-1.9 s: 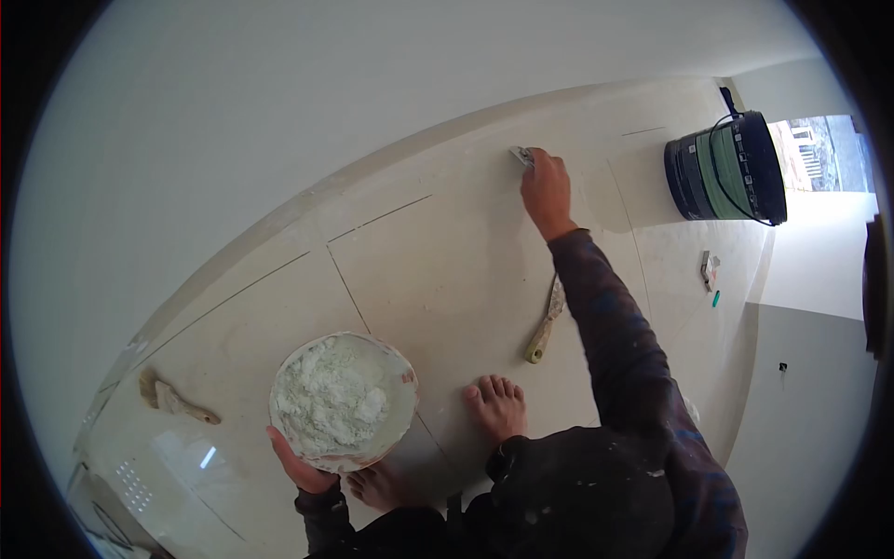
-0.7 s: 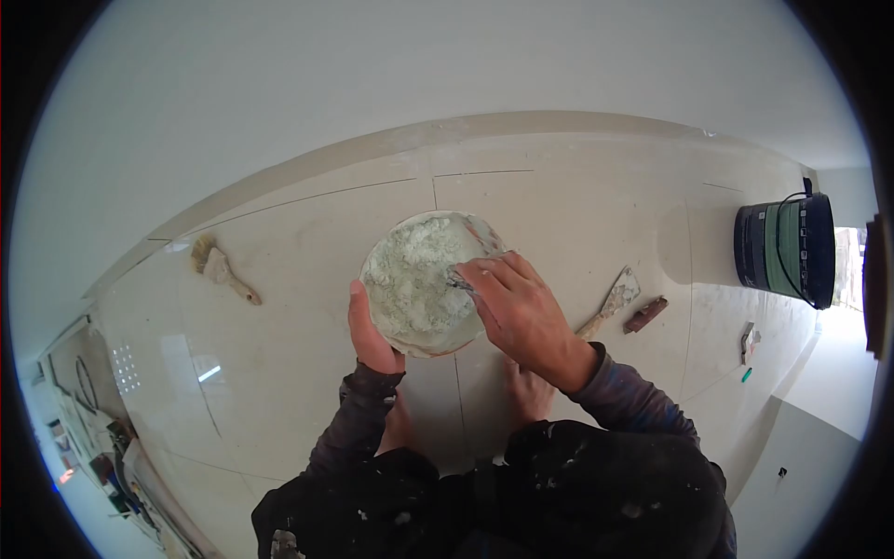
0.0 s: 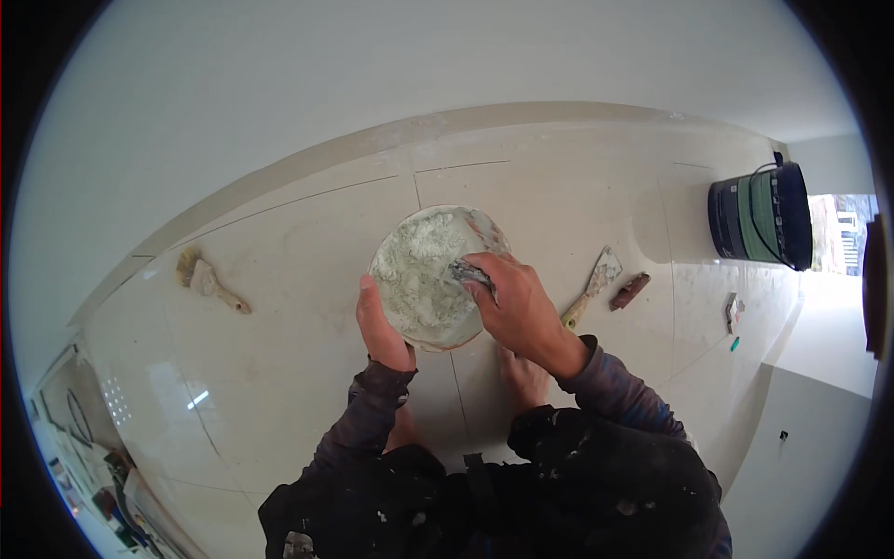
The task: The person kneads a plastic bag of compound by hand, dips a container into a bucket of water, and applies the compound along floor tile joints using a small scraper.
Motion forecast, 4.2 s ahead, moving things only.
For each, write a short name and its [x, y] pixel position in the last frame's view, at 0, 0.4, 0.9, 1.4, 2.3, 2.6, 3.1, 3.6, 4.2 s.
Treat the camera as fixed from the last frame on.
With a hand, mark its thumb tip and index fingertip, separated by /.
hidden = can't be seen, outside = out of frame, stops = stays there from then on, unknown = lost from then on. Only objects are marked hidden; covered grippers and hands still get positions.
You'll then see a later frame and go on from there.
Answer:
round bowl of white compound: [439, 277] [446, 283] [351, 272] hidden hidden hidden hidden hidden hidden
small handleless metal scraper: [468, 274] [569, 296] [707, 200] [714, 169] [725, 167] [714, 165] [718, 170] [709, 161] [726, 169]
left hand: [359, 279]/[391, 253] [358, 271]/[402, 248] [434, 272]/[455, 256] [627, 320]/[629, 336] [621, 326]/[629, 339] [623, 323]/[635, 328] [563, 234]/[551, 241] [547, 239]/[532, 249] [569, 229]/[553, 236]
right hand: [473, 284]/[470, 262] [588, 296]/[573, 268] [716, 204]/[712, 192] [721, 171]/[720, 163] [725, 169]/[727, 166] [713, 171]/[713, 165] [719, 176]/[719, 174] [712, 173]/[711, 165] [726, 172]/[724, 171]

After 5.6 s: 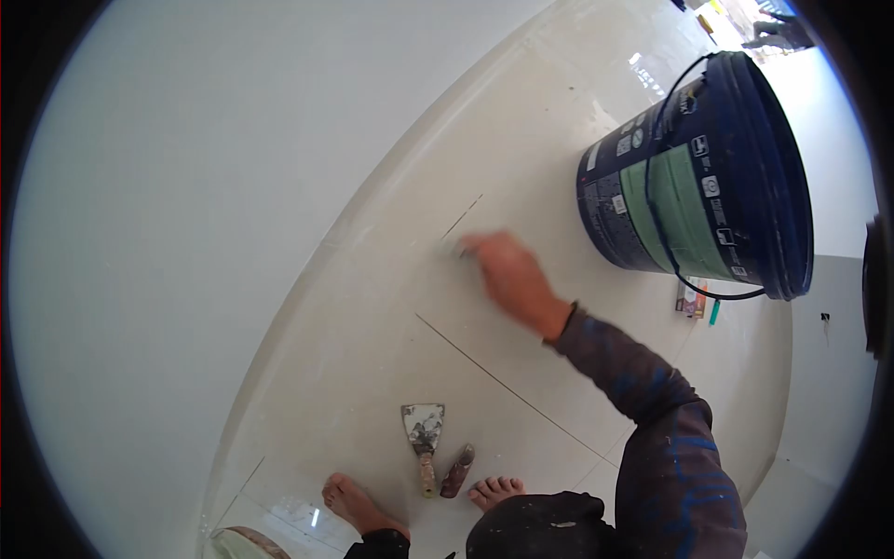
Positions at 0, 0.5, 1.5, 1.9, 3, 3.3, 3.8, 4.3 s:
round bowl of white compound: [249, 546] [259, 557] [266, 556] [263, 557] [275, 542] [312, 472] [443, 450] [411, 461]
small handleless metal scraper: [462, 250] [517, 166] [494, 193] [414, 309] [457, 315] [440, 377] [574, 466] [479, 525]
left hand: [433, 495]/[452, 493] [468, 493]/[482, 496] [469, 488]/[486, 496] [471, 491]/[483, 494] [379, 529]/[394, 506] [336, 417]/[354, 387] [386, 458]/[433, 418] [314, 460]/[353, 426]
right hand: [488, 253]/[469, 238] [533, 190]/[524, 173] [509, 206]/[501, 189] [437, 310]/[420, 289] [467, 334]/[460, 316] [455, 394]/[447, 367] [569, 484]/[568, 455] [470, 532]/[464, 514]

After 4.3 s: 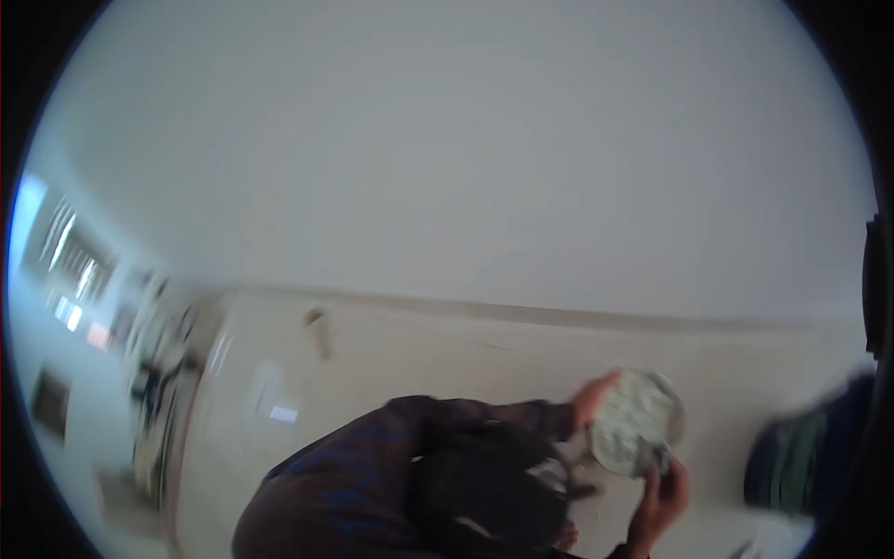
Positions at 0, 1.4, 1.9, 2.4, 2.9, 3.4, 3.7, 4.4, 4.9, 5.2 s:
round bowl of white compound: [636, 422] [481, 388] [484, 387] [483, 383] [479, 379] [490, 384] [490, 385] [471, 386] [479, 403] [475, 407]
small handleless metal scraper: [657, 460] [517, 394] [502, 391] [475, 406] [465, 414] [467, 430] [461, 432] [518, 443] [510, 410] [501, 404]
left hand: [615, 368]/[632, 383] [431, 366]/[460, 372] [434, 365]/[462, 370] [429, 363]/[458, 368] [421, 364]/[453, 368] [424, 373]/[459, 386] [423, 374]/[457, 390] [414, 379]/[440, 381] [431, 394]/[450, 393] [437, 400]/[440, 400]
right hand: [648, 460]/[660, 446] [518, 401]/[524, 389] [485, 410]/[478, 398] [474, 419]/[464, 407] [463, 439]/[452, 431] [483, 445]/[465, 436] [483, 451]/[473, 441] [519, 438]/[524, 425] [509, 407]/[511, 394] [512, 409]/[516, 395]

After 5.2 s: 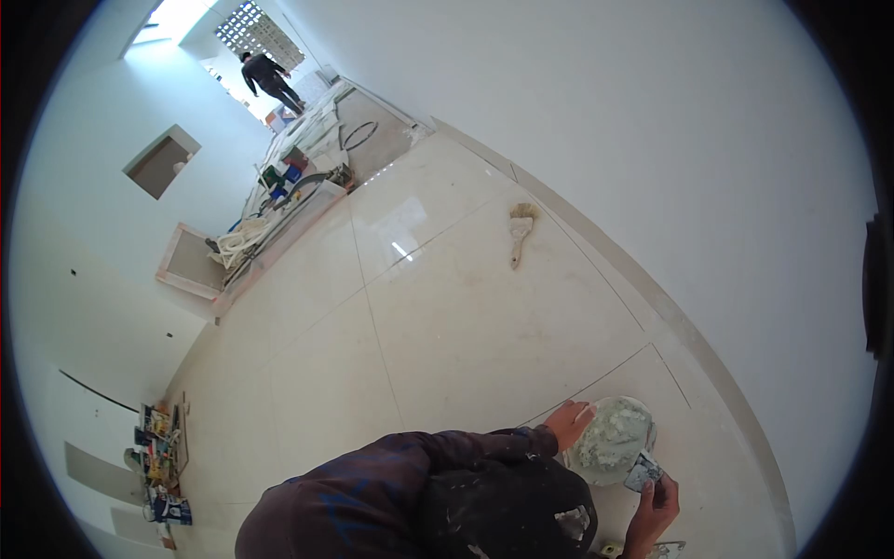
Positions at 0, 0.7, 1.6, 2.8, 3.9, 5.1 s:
left hand: [592, 412]/[590, 407] [484, 553]/[555, 449] unknown
right hand: [647, 486]/[658, 475] [644, 472]/[656, 460] [638, 486]/[650, 476] [636, 486]/[647, 477] [633, 488]/[644, 478] [628, 481]/[639, 471]

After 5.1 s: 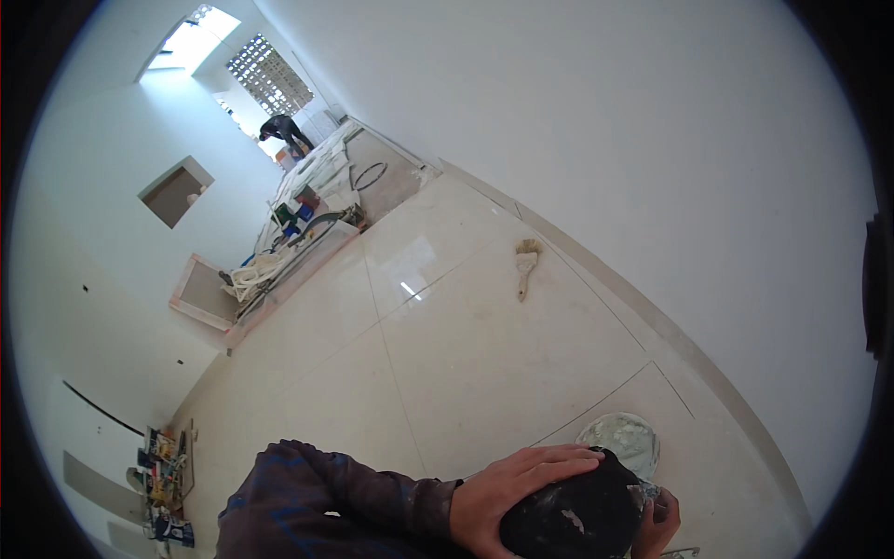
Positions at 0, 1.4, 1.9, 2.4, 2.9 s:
small handleless metal scraper: [648, 495] [653, 503] [654, 502] [656, 500] [663, 512]
left hand: outside/[592, 444] outside/[592, 461] outside/[595, 464] outside [575, 520]/[630, 469]
right hand: [646, 491]/[656, 481] [650, 505]/[660, 495] [653, 519]/[662, 510] [665, 552]/[668, 542] [648, 541]/[659, 529]

